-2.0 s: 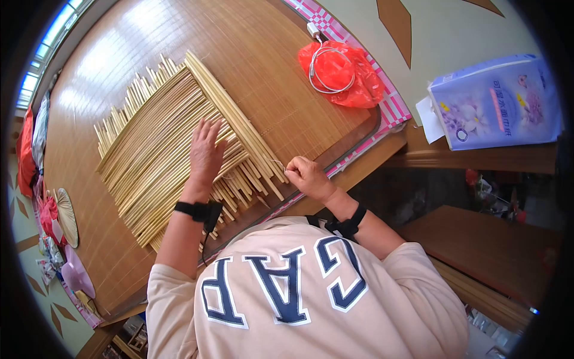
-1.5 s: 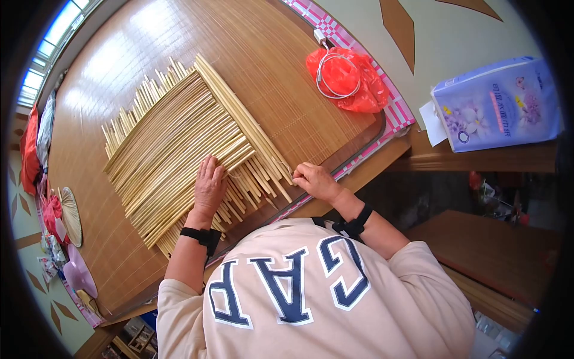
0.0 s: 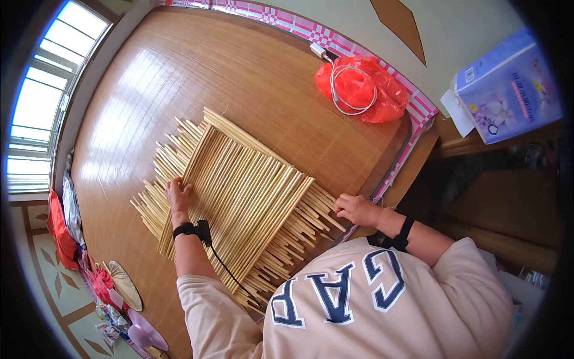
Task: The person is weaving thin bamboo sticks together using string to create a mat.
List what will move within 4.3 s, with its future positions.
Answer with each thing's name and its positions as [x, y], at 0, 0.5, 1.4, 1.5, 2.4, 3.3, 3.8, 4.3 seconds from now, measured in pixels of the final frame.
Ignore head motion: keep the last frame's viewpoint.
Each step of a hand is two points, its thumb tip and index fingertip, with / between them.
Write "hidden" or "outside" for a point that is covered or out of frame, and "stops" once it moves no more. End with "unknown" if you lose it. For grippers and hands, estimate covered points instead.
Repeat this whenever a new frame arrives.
left hand: [189, 184]/[178, 175] [189, 190]/[180, 185] [253, 180]/[225, 161] [253, 182]/[226, 164] [305, 207]/[309, 193] [310, 195]/[309, 193] [308, 192]/[307, 193] [304, 192]/[301, 190]

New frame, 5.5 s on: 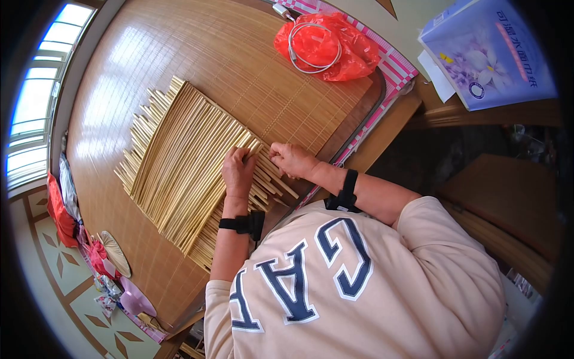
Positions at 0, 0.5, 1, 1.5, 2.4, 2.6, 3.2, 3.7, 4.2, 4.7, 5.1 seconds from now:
right hand: [274, 156]/[273, 157] [269, 155]/[270, 154] [278, 154]/[278, 153] [271, 155]/[273, 156] [271, 156]/[273, 157] [271, 156]/[271, 157] [270, 152]/[270, 153] [267, 151]/[268, 152] [271, 124]/[271, 121] [258, 151]/[259, 148] [249, 148]/[250, 144]

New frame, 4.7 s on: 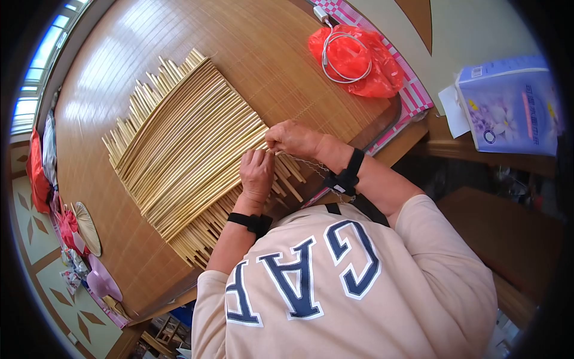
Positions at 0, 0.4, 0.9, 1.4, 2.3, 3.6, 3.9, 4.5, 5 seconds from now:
bamboo stick mat: [190, 149] [186, 150] [188, 150] [190, 154] [188, 162] [191, 154] [192, 153] [195, 150] [197, 151]
white string: [309, 164] [310, 167] [310, 172] [328, 109] [361, 164] [310, 153] [322, 147] [335, 137] [330, 133]
left hand: [271, 155]/[271, 153] [272, 155]/[272, 152] [270, 153]/[271, 150] [273, 156]/[272, 153] [272, 155]/[271, 156] [278, 159]/[275, 153] [276, 158]/[273, 151] [248, 152]/[229, 136] [247, 151]/[223, 137]
right hand: [273, 147]/[274, 144] [266, 142]/[267, 138] [265, 143]/[266, 138] outside unknown

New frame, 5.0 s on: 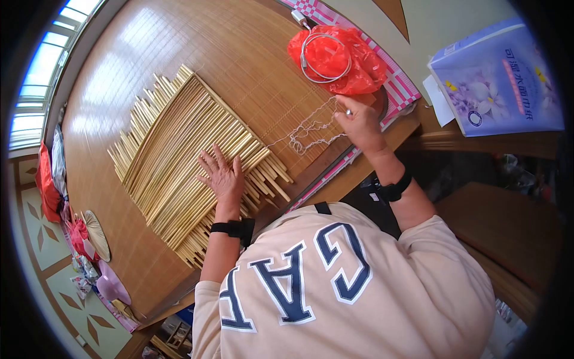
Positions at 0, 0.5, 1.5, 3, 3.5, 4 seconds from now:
left hand: [236, 156]/[213, 144] [245, 158]/[228, 139] unknown
right hand: [336, 109]/[336, 102] [273, 166]/[271, 149] [270, 152]/[264, 137] [259, 147]/[252, 129] [274, 142]/[267, 133] [264, 146]/[271, 146]

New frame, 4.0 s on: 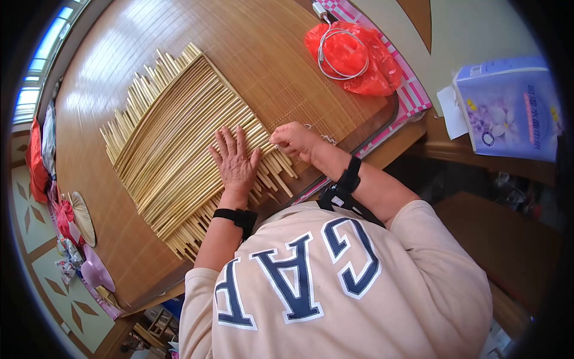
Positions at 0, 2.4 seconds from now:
white string: [325, 137] [409, 117]

